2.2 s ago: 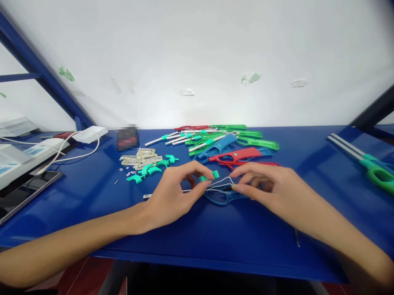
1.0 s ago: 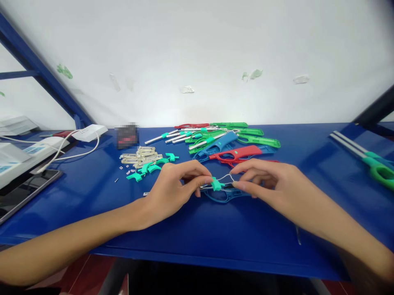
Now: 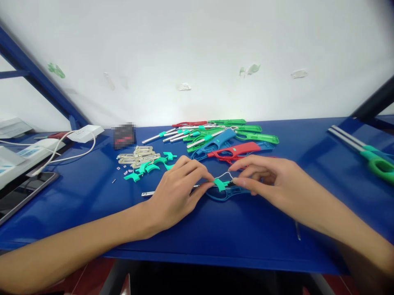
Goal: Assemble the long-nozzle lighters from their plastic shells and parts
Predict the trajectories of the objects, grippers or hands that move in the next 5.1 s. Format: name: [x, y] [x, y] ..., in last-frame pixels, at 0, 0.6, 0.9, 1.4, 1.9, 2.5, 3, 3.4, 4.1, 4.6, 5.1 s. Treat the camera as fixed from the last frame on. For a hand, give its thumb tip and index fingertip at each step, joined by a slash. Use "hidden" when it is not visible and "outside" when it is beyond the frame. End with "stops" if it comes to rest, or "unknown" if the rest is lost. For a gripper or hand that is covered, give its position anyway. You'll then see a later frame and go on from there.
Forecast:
left hand: [211, 182]/[212, 182] [218, 187]/[218, 183] [217, 184]/[216, 182] [215, 184]/[216, 182] [218, 186]/[218, 184] [219, 190]/[219, 186] [222, 191]/[220, 188] [222, 194]/[218, 189] [221, 193]/[219, 190] stops
right hand: [231, 178]/[230, 173] [231, 183]/[230, 176] [230, 183]/[229, 177] [230, 182]/[229, 177] [230, 182]/[232, 178] [230, 185]/[240, 192] [229, 181]/[238, 188] [228, 179]/[235, 185] [227, 180]/[235, 185] [227, 178]/[234, 185] [227, 181]/[236, 190]

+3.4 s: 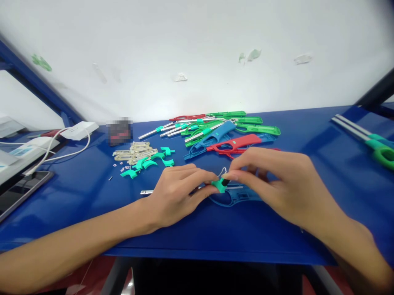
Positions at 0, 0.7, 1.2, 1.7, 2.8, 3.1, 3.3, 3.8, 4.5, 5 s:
teal plastic trigger: [219, 186] [220, 186] [220, 186] [219, 186] [219, 190] [220, 191] [220, 192] [221, 193] [219, 196] [219, 198]
black piezo igniter with white wires: [225, 182] [226, 182] [224, 181] [224, 182] [224, 186] [224, 188] [224, 189] [227, 190] [228, 195] [226, 198]
left hand: [221, 189]/[217, 184] [220, 188]/[218, 185] [219, 189]/[219, 186] [219, 188]/[219, 187] [215, 185]/[218, 186] [210, 183]/[218, 187] [205, 181]/[217, 187] [209, 185]/[218, 186] [205, 182]/[219, 188] [209, 187]/[218, 190]
right hand: [227, 173]/[235, 179] [227, 174]/[235, 179] [226, 172]/[234, 179] [226, 175]/[236, 184] [224, 180]/[238, 191] [226, 185]/[239, 195] [224, 183]/[238, 196] [227, 186]/[238, 196] [227, 193]/[236, 202] [227, 193]/[236, 206]

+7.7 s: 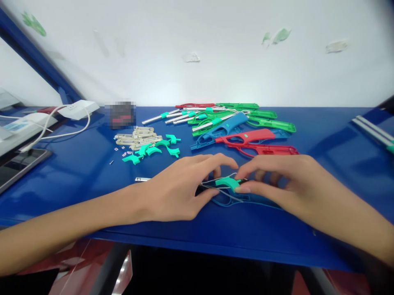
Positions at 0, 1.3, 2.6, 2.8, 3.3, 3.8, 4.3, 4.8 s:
left hand: [216, 191]/[237, 173] [210, 178]/[227, 182] [217, 183]/[223, 184] [217, 182]/[222, 182] [215, 181]/[220, 181] [212, 182]/[222, 185] [212, 181]/[222, 181] [211, 180]/[219, 184]

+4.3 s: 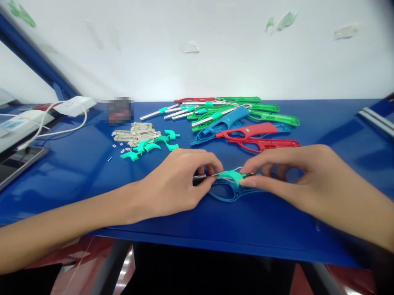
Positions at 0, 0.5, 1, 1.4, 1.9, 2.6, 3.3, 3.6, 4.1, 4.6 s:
teal plastic trigger: [231, 177] [230, 181] [229, 184] [229, 186] [230, 189] [229, 191] [228, 192] [229, 194] [232, 194] [233, 194]
black piezo igniter with white wires: [247, 176] [243, 180] [242, 184] [242, 185] [243, 187] [243, 190] [241, 190] [242, 190] [242, 194] [242, 193]
left hand: [212, 177]/[222, 177] [211, 176]/[219, 180] [209, 178]/[219, 179] [210, 182]/[219, 185] [216, 183]/[215, 190] [210, 183]/[211, 188] [213, 184]/[219, 187] [228, 198]/[234, 192] [226, 189]/[230, 196] [223, 187]/[228, 195]
right hand: [240, 181]/[241, 180] [235, 187]/[236, 183] [235, 191]/[235, 186] [236, 191]/[235, 185] [235, 195]/[235, 188] [236, 199]/[239, 195] [236, 193]/[236, 195] [234, 194]/[238, 194] [237, 197]/[243, 192] [247, 190]/[249, 193]

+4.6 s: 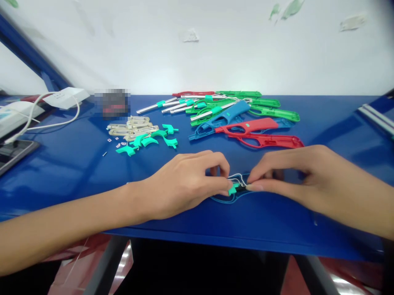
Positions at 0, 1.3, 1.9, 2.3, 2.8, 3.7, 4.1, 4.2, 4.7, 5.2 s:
left hand: [222, 182]/[227, 191] [228, 185]/[231, 186] [227, 180]/[226, 187] [229, 179]/[227, 187] [227, 181]/[228, 187] [228, 183]/[228, 189] [227, 179]/[225, 191] [225, 178]/[224, 191] [230, 183]/[225, 186] [233, 183]/[224, 187]
right hand: [247, 185]/[248, 188] [242, 179]/[249, 191] [261, 198]/[246, 189] [269, 205]/[245, 189] [249, 188]/[247, 192] [240, 186]/[248, 195] [238, 191]/[250, 193] [237, 192]/[251, 193] [241, 190]/[251, 192] [244, 190]/[257, 195]

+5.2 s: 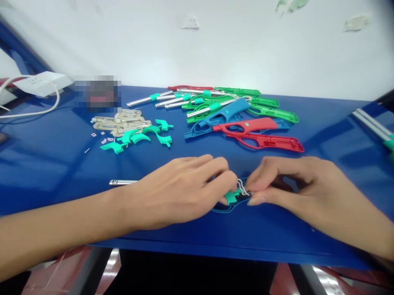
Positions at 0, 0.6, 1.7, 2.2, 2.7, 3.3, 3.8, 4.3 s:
left hand: [232, 188]/[222, 191] [232, 186]/[222, 192] [232, 192]/[221, 195] [222, 188]/[223, 198] [224, 190]/[224, 196] [222, 182]/[220, 197] [225, 192]/[241, 185] [183, 184]/[187, 181]
right hand: [244, 196]/[257, 201] [243, 205]/[256, 204] [244, 206]/[252, 207] [248, 208]/[247, 207] [262, 216]/[245, 211] [256, 199]/[244, 212] [258, 204]/[243, 203] unknown

